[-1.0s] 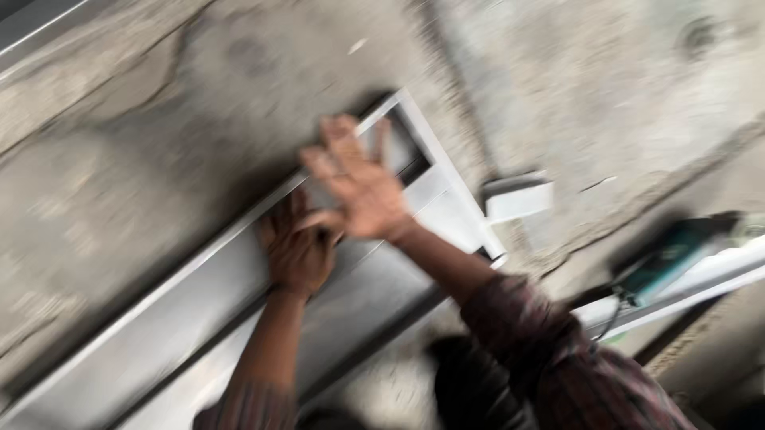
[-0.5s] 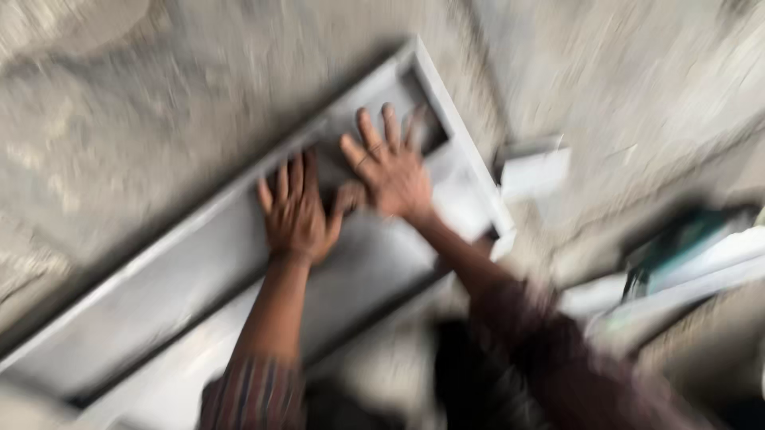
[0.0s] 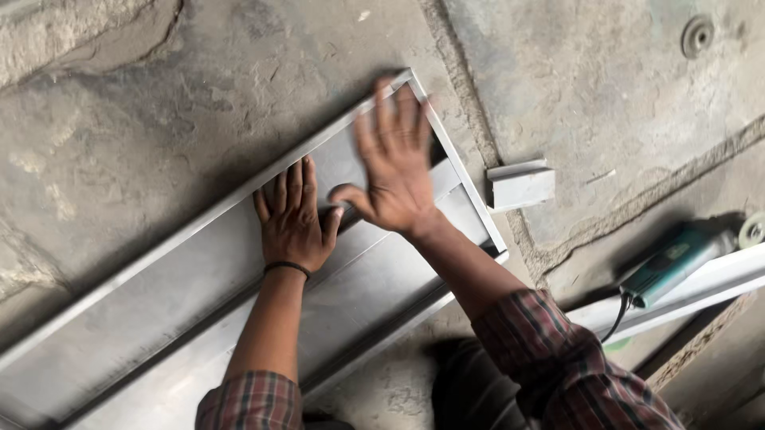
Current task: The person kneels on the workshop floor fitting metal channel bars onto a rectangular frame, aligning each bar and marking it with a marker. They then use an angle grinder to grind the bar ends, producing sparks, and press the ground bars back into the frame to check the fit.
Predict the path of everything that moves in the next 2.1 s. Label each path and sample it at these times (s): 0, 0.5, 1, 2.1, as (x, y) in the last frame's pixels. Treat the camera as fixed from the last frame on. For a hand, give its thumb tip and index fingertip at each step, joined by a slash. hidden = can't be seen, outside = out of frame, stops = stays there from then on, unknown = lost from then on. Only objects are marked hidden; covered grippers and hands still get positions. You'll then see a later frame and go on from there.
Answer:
long steel channel bar: (237, 331) (249, 303) (272, 296) (242, 268)
left hand: (340, 208)/(304, 158) (317, 235)/(277, 195) (259, 332)/(205, 321) (251, 282)/(200, 264)
right hand: (329, 204)/(360, 120) (362, 226)/(370, 177) (384, 219)/(390, 186) (344, 223)/(340, 153)

